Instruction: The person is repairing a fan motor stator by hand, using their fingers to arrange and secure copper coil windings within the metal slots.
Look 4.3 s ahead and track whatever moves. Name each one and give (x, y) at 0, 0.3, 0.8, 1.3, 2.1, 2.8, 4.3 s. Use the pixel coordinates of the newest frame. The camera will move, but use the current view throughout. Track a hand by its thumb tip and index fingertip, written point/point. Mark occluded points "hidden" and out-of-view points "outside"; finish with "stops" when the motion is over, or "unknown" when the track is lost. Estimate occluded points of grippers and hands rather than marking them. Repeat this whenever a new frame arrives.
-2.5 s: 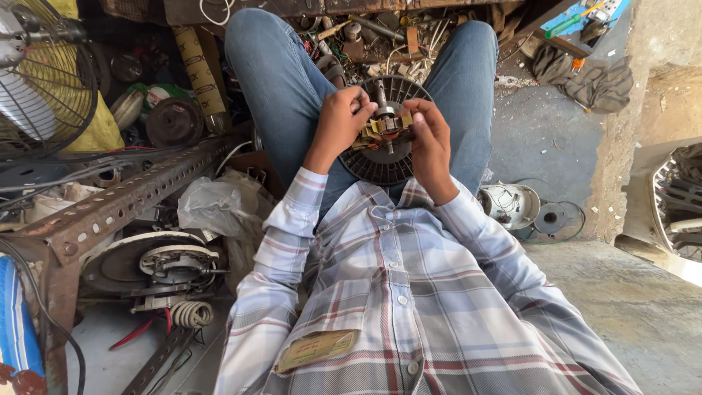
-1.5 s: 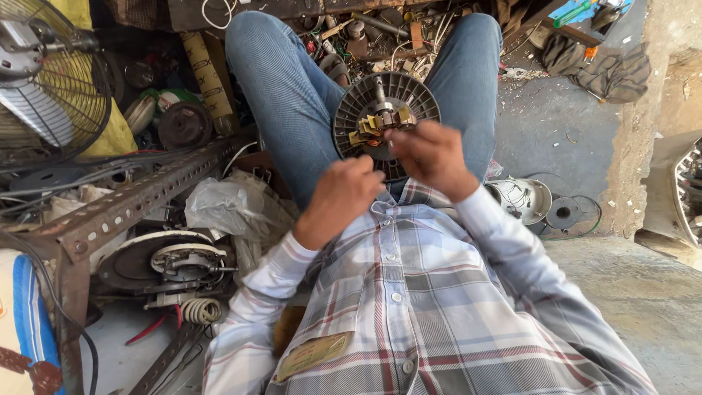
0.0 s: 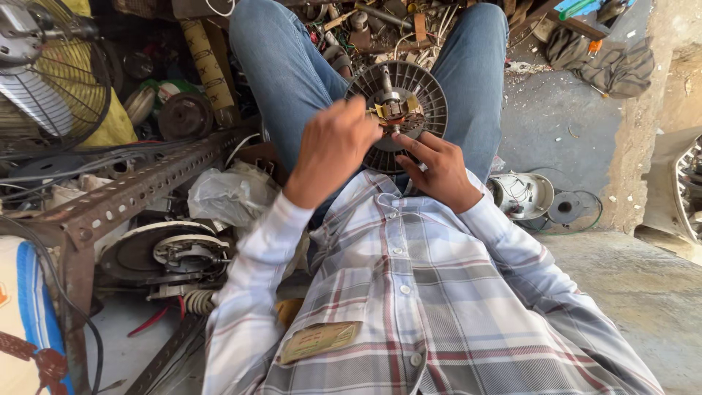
left hand: (380, 133)/(363, 138) (385, 71)/(372, 64) (389, 27)/(379, 42) (416, 128)/(403, 128) (392, 81)/(381, 83) (372, 90)/(358, 87) (383, 83)/(371, 85)
right hand: (399, 159)/(394, 136) (409, 143)/(422, 135) (396, 86)/(388, 74) (408, 93)/(404, 89) (400, 157)/(395, 126) (403, 149)/(400, 127) (398, 155)/(398, 127)

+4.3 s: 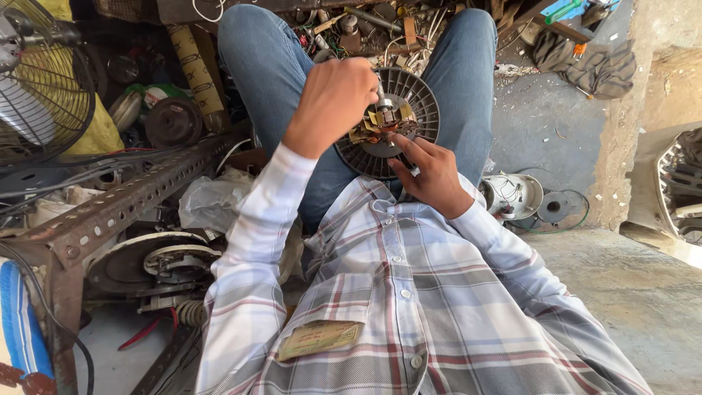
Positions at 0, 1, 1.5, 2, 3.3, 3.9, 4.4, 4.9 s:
left hand: (375, 93)/(363, 95) (391, 171)/(391, 158) (363, 88)/(351, 88) (402, 74)/(392, 79) (381, 58)/(369, 54) (394, 165)/(390, 154) (371, 107)/(355, 113) (389, 53)/(379, 57)
right hand: (392, 164)/(391, 136) (411, 93)/(411, 84) (394, 158)/(393, 141) (394, 93)/(389, 86) (398, 80)/(403, 80) (402, 97)/(394, 92) (393, 163)/(387, 138) (386, 95)/(382, 88)

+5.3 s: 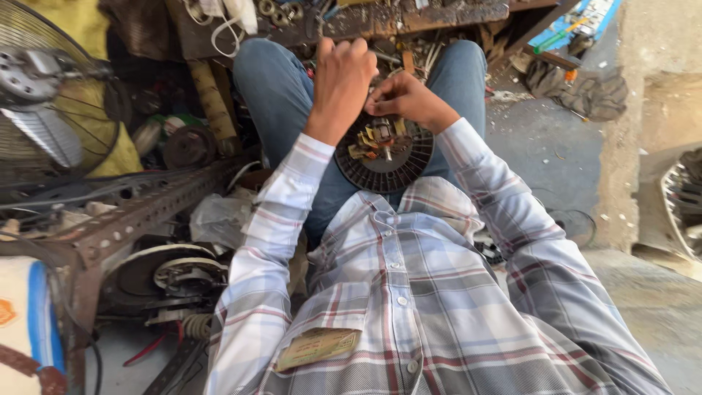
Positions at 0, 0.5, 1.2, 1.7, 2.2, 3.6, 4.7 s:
left hand: (372, 62)/(365, 68) (398, 188)/(394, 176) (364, 101)/(355, 98) (394, 110)/(386, 116) (379, 180)/(369, 177) (388, 195)/(387, 180) (390, 199)/(383, 190)
right hand: (370, 113)/(366, 110) (395, 117)/(386, 111) (391, 164)/(388, 153) (392, 107)/(386, 103) (393, 163)/(386, 151) (404, 110)/(408, 102) (388, 104)/(384, 103)

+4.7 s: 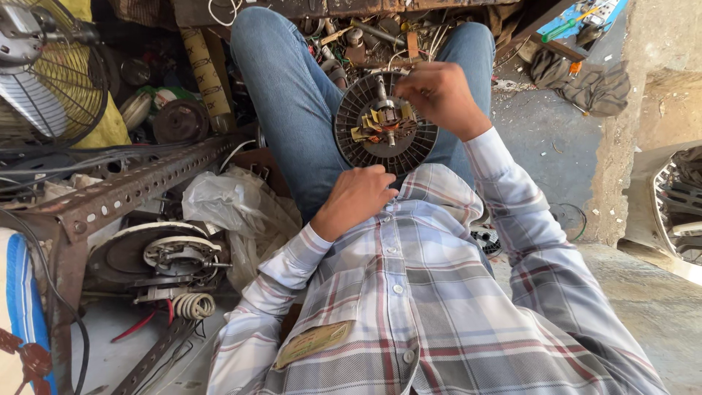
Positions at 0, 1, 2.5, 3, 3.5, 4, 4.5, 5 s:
left hand: (397, 190)/(390, 181) (383, 82)/(368, 81) (404, 152)/(401, 147) (405, 152)/(403, 142) (407, 166)/(403, 139) (373, 175)/(372, 177) (384, 82)/(372, 84) (387, 79)/(378, 84)
right hand: (402, 91)/(399, 89) (406, 137)/(423, 145) (408, 116)/(398, 103) (406, 101)/(404, 96) (403, 94)/(399, 90) (406, 144)/(400, 130) (393, 160)/(393, 134) (389, 98)/(388, 95)

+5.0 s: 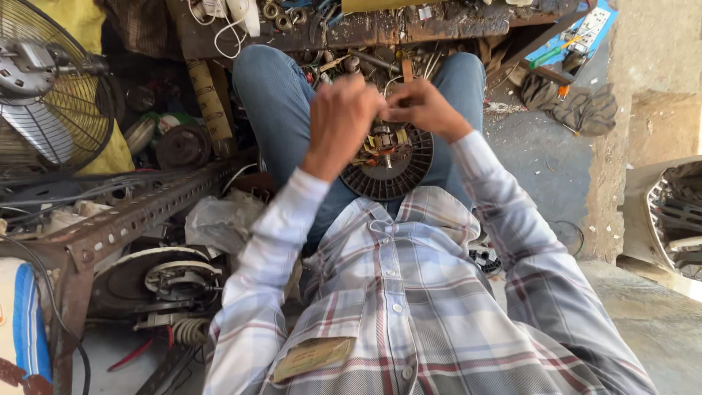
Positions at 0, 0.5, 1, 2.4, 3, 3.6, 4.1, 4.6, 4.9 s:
fan motor stator with shaft and copper coils: (385, 140) (385, 140) (385, 140) (385, 140) (385, 131) (384, 132) (384, 132) (384, 132) (386, 126)
left hand: (383, 98)/(375, 102) (390, 169)/(391, 151) (392, 181)/(392, 175) (399, 120)/(387, 126) (378, 160)/(364, 163) (387, 84)/(374, 78) (383, 70)/(371, 71) (390, 177)/(389, 158) (380, 167)/(371, 166)
right hand: (385, 115)/(384, 113) (402, 117)/(397, 113) (399, 120)/(396, 116) (399, 110)/(394, 107) (396, 169)/(391, 150) (386, 105)/(383, 95) (381, 112)/(377, 110) (405, 109)/(400, 106) (399, 158)/(391, 143)

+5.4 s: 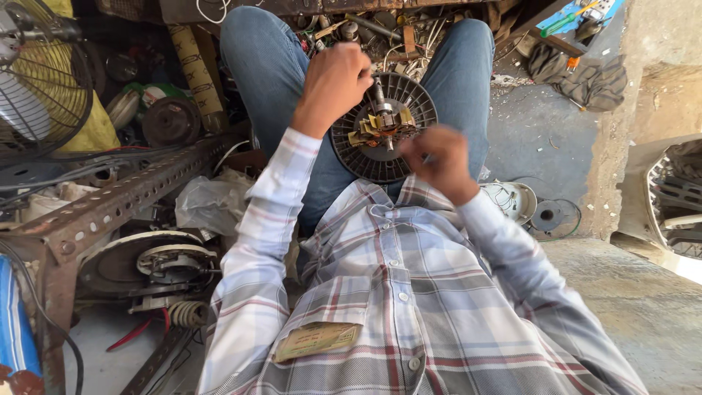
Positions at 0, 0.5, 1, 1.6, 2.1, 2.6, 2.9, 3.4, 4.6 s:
left hand: (368, 76)/(360, 82) (359, 50)/(360, 54) (397, 161)/(393, 149) (380, 170)/(366, 168) (373, 98)/(357, 100) (395, 58)/(380, 61) (404, 127)/(396, 131) (382, 173)/(373, 172) (360, 86)/(355, 90)
right hand: (402, 144)/(411, 149) (380, 98)/(375, 95) (399, 105)/(392, 101) (407, 153)/(398, 135) (389, 163)/(388, 135) (378, 99)/(374, 95) (399, 101)/(394, 98) (401, 152)/(391, 142) (374, 144)/(370, 122)

